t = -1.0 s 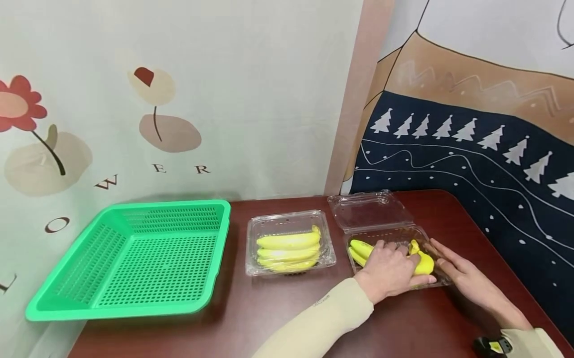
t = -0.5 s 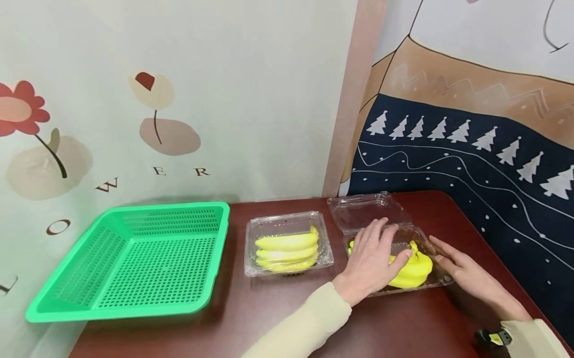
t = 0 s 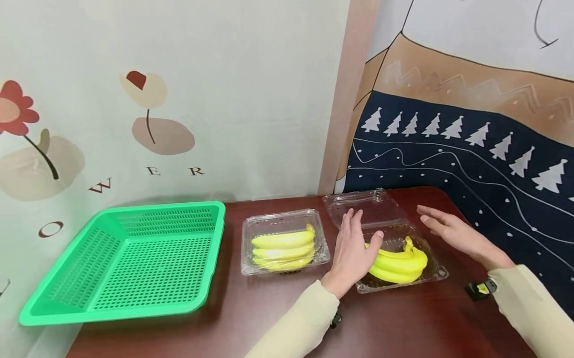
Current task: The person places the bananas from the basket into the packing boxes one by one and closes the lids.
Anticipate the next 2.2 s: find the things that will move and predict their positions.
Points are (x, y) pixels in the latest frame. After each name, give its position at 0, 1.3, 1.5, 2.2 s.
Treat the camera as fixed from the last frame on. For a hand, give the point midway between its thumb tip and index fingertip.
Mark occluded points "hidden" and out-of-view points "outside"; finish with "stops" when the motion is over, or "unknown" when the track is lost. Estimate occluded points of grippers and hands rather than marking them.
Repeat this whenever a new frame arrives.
clear plastic clamshell box: (384, 244) (384, 240) (383, 236) (390, 233)
left hand: (364, 222) (341, 215) (340, 213) (335, 203)
right hand: (412, 215) (394, 201) (397, 195) (420, 187)

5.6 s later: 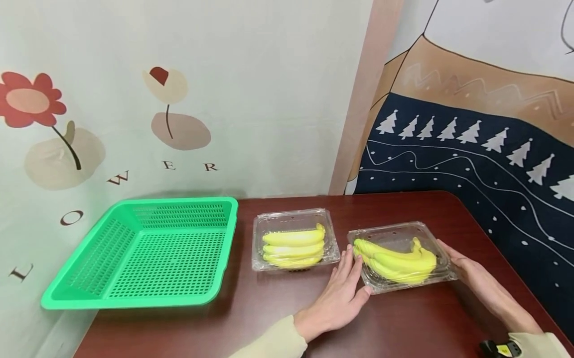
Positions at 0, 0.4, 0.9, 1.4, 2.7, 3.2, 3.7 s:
clear plastic clamshell box: (402, 257) (400, 256) (397, 251) (395, 247) (392, 245) (393, 245) hidden
left hand: (359, 271) (357, 266) (357, 261) (351, 255) stops

